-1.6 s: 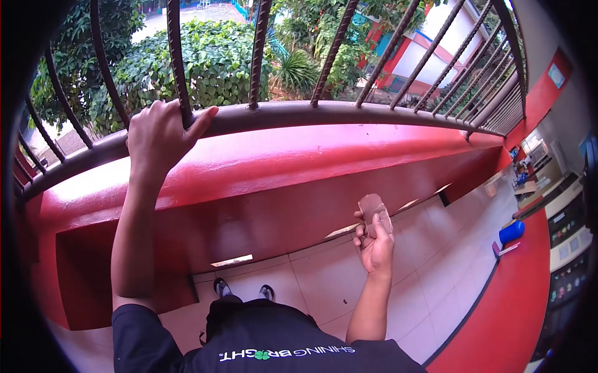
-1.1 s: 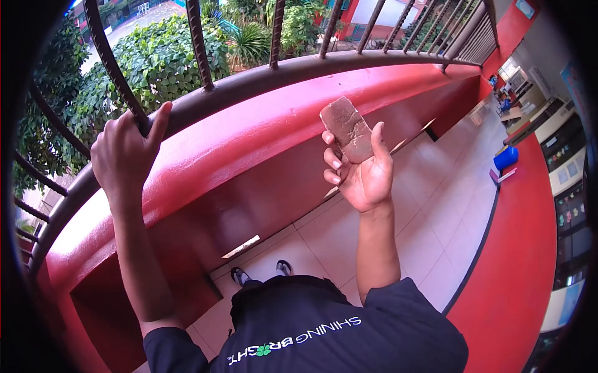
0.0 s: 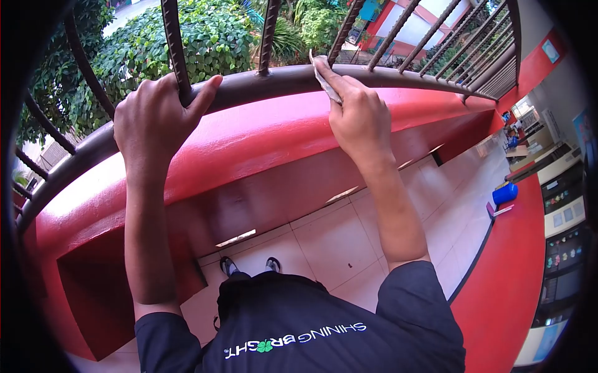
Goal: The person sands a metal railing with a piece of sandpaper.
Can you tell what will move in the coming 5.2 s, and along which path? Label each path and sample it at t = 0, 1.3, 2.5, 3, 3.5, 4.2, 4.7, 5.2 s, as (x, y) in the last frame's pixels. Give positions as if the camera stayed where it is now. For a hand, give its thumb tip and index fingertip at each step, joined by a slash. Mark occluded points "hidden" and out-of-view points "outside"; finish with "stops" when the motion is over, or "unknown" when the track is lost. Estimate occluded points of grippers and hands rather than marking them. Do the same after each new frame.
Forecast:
folded brown sandpaper: (323, 79) (321, 73) (327, 88) (329, 76) (329, 74) (425, 176) (392, 203) (388, 125)
left hand: (217, 81)/(166, 105) (216, 80)/(168, 103) (208, 80)/(169, 118) (208, 83)/(170, 118) (207, 81)/(171, 119) (208, 76)/(172, 101) stops
right hand: (336, 94)/(317, 60) (334, 86)/(319, 60) (317, 99)/(315, 65) (321, 77)/(314, 60) (320, 75)/(316, 69) (419, 184)/(422, 179) (392, 206)/(390, 207) (387, 141)/(389, 123)

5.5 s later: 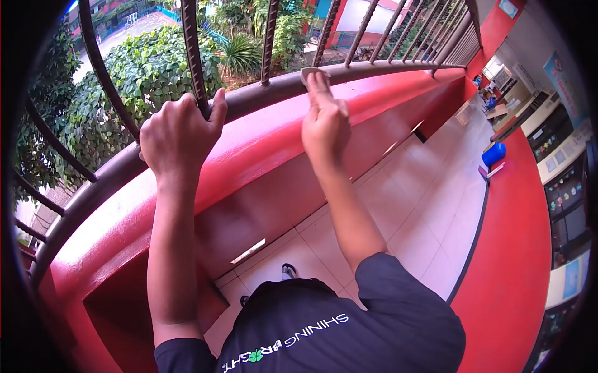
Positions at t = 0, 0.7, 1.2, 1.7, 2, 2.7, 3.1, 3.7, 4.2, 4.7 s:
folded brown sandpaper: (313, 77) (310, 76) (307, 71) (417, 102) (357, 85) (352, 71) (333, 67) (291, 71) (253, 77) (241, 80)
left hand: (220, 93)/(186, 119) (219, 94)/(190, 118) (219, 91)/(186, 116) (212, 91)/(178, 114) (218, 92)/(184, 114) (136, 155)/(92, 153) (132, 154)/(92, 143) (60, 167)/(62, 157) (74, 151)/(64, 156) (94, 146)/(73, 147)
right hand: (321, 93)/(320, 74) (324, 85)/(298, 72) (330, 84)/(307, 69) (412, 108)/(411, 94) (364, 98)/(360, 81) (342, 91)/(343, 72) (336, 84)/(330, 64) (294, 92)/(291, 73) (268, 105)/(257, 79) (260, 98)/(259, 71)

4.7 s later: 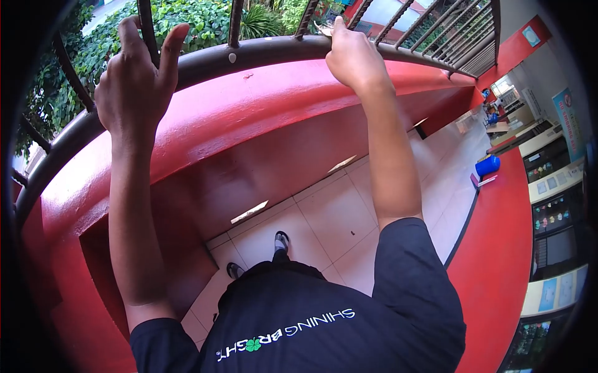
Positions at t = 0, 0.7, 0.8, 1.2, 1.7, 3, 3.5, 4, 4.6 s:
folded brown sandpaper: (326, 30) (348, 46) (395, 93) (398, 74) (328, 40) (311, 42) (319, 40) (355, 46) (362, 38)
left hand: (184, 27)/(139, 31) (184, 36)/(137, 32) (188, 35)/(136, 29) (186, 36)/(140, 33) (183, 34)/(141, 32) (169, 32)/(140, 32) (172, 31)/(140, 27) (169, 30)/(140, 33) (161, 36)/(136, 39)
right hand: (342, 48)/(341, 28) (370, 72)/(370, 55) (406, 104)/(404, 87) (401, 88)/(402, 77) (331, 52)/(315, 29) (325, 64)/(312, 32) (335, 73)/(329, 37) (360, 67)/(354, 41) (363, 63)/(363, 38)

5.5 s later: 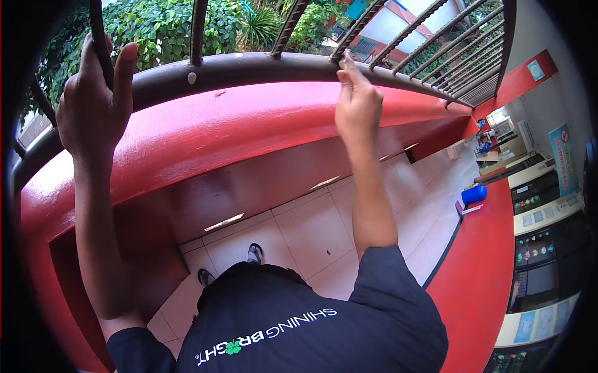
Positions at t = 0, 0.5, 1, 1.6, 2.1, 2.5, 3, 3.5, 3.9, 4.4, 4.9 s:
folded brown sandpaper: (347, 62) (312, 66) (384, 85) (281, 66) (351, 89) (347, 57) (309, 48) (306, 52) (292, 53) stops
left hand: (130, 46)/(106, 41) (139, 46)/(107, 40) (142, 45)/(103, 34) (151, 48)/(103, 33) (144, 50)/(105, 34) (146, 50)/(99, 34) (145, 48)/(102, 32) (144, 51)/(101, 39) (147, 48)/(97, 37) (145, 50)/(99, 41) (143, 44)/(98, 38)
right hand: (344, 73)/(345, 59) (324, 82)/(325, 64) (378, 92)/(381, 84) (296, 90)/(289, 60) (337, 95)/(338, 80) (330, 83)/(335, 60) (310, 64)/(306, 50) (304, 65)/(304, 48) (298, 62)/(293, 44) (299, 68)/(297, 50) (296, 76)/(292, 53)

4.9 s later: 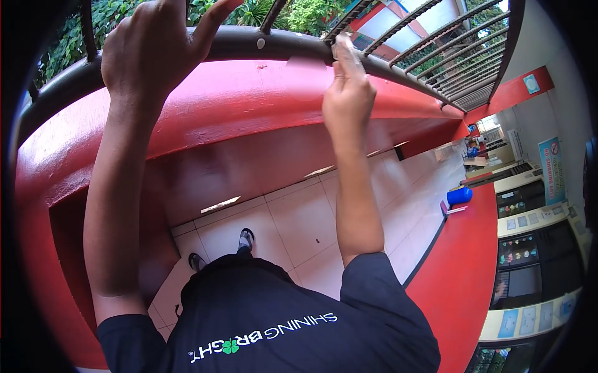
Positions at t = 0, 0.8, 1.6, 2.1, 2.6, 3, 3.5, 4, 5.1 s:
folded brown sandpaper: (342, 46) (342, 52) (342, 51) (337, 56) (334, 52) (384, 68) (370, 62) (384, 56) (367, 72)
left hand: outside outside (244, 0)/outside outside outside (218, 1)/outside (214, 0)/outside (197, 1)/outside (218, 0)/outside
right hand: (342, 63)/(341, 43) (341, 64)/(342, 45) (346, 67)/(346, 43) (338, 72)/(337, 48) (339, 76)/(338, 52) (361, 87)/(365, 65) (376, 83)/(377, 62) (382, 70)/(382, 55) (351, 86)/(356, 66)

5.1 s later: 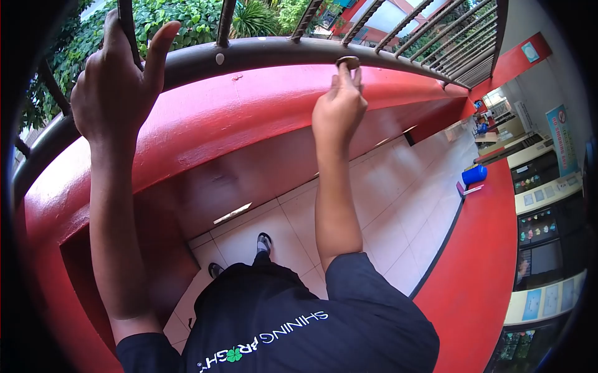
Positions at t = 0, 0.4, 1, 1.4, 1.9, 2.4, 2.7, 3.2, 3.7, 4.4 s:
folded brown sandpaper: (348, 63) (339, 51) (325, 45) (383, 68) (353, 59) (326, 65) (312, 70) (333, 69) (358, 62) (375, 62)
right hand: (333, 81)/(335, 58) (325, 84)/(327, 52) (307, 85)/(312, 45) (362, 78)/(371, 63) (317, 77)/(328, 51) (312, 71)/(308, 67) (309, 73)/(308, 64) (338, 73)/(335, 57) (352, 67)/(354, 60) (364, 70)/(373, 56)

